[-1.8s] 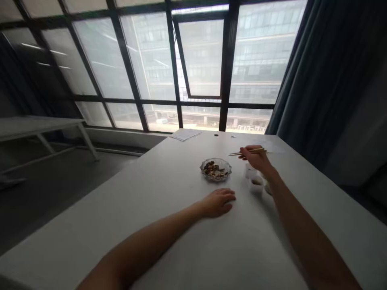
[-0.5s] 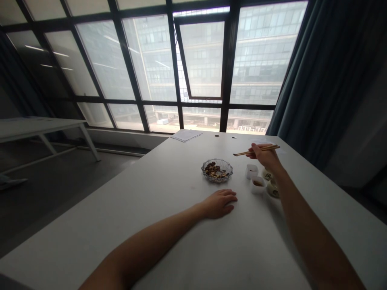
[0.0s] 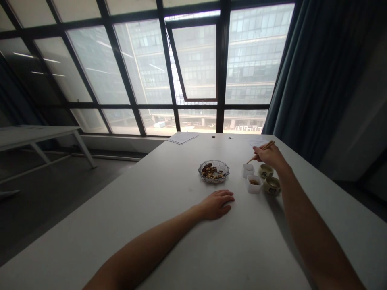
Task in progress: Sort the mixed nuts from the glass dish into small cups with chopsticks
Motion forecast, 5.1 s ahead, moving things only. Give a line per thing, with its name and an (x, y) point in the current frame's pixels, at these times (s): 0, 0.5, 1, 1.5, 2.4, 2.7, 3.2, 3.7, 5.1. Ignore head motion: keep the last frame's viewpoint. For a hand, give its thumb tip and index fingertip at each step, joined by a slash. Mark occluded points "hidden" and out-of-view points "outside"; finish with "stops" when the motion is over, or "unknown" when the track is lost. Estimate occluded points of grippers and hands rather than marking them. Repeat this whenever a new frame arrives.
pair of wooden chopsticks: (261, 152) (235, 160) (231, 167) (234, 163) (258, 151) (235, 161) (231, 166) (257, 149) (231, 166)
right hand: (252, 148)/(255, 153) (228, 157)/(230, 164) (224, 161)/(226, 169) (228, 154)/(229, 163) (248, 146)/(250, 152) (227, 158)/(230, 164) (226, 161)/(229, 170) (249, 142)/(251, 148) (223, 160)/(226, 167)

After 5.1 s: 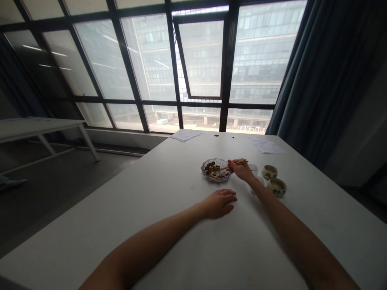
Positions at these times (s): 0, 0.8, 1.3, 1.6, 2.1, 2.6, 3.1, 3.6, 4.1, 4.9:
pair of wooden chopsticks: (233, 165) (274, 146) (267, 153) (254, 151) (232, 166) (242, 158) (267, 154) (243, 158) (231, 166) (236, 163)
right hand: (226, 159)/(229, 166) (269, 139)/(268, 145) (259, 147)/(263, 151) (246, 143)/(247, 150) (227, 161)/(228, 168) (236, 149)/(236, 157) (259, 149)/(262, 152) (235, 151)/(236, 158) (224, 163)/(225, 169) (229, 155)/(231, 164)

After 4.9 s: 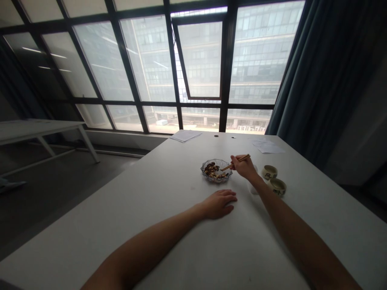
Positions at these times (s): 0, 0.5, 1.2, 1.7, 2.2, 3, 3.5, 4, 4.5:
pair of wooden chopsticks: (236, 163) (268, 152) (234, 163) (234, 166) (233, 167) (235, 165) (234, 165) (243, 158) (311, 155)
right hand: (229, 155)/(231, 164) (260, 147)/(263, 151) (228, 158)/(229, 165) (226, 163)/(228, 167) (226, 163)/(227, 168) (227, 160)/(229, 166) (227, 161)/(228, 167) (238, 150)/(239, 156) (298, 146)/(300, 147)

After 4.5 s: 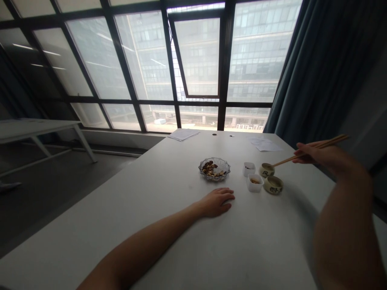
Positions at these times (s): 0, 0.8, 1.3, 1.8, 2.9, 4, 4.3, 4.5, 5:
pair of wooden chopsticks: (307, 152) (273, 142) (230, 163) (228, 165) (231, 165) (267, 152) (254, 150) (231, 161) (231, 165)
right hand: (294, 144)/(296, 145) (263, 135)/(263, 139) (223, 156)/(225, 163) (222, 160)/(223, 165) (224, 159)/(225, 164) (259, 146)/(262, 150) (245, 145)/(247, 150) (225, 156)/(227, 162) (224, 160)/(225, 166)

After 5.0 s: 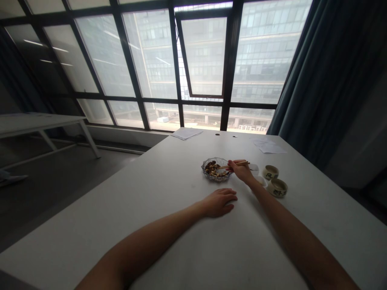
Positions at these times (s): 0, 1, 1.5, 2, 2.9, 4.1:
pair of wooden chopsticks: (234, 165) (233, 166) (247, 155) (315, 158) (291, 163) hidden
right hand: (227, 160)/(228, 166) (227, 160)/(228, 166) (242, 149)/(242, 153) (301, 154)/(305, 152) (280, 164)/(284, 163) unknown

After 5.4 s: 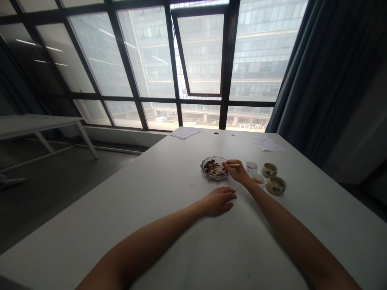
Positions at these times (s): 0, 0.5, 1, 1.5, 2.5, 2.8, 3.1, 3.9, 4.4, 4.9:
pair of wooden chopsticks: (228, 166) (230, 164) (272, 146) (288, 151) (231, 165) (231, 164) (233, 164) (258, 149) (265, 152) (229, 163)
right hand: (223, 163)/(223, 169) (225, 159)/(225, 167) (263, 140)/(264, 145) (281, 145)/(283, 148) (225, 161)/(225, 167) (227, 159)/(227, 168) (228, 157)/(229, 165) (250, 141)/(251, 148) (256, 145)/(259, 149) (223, 160)/(224, 165)

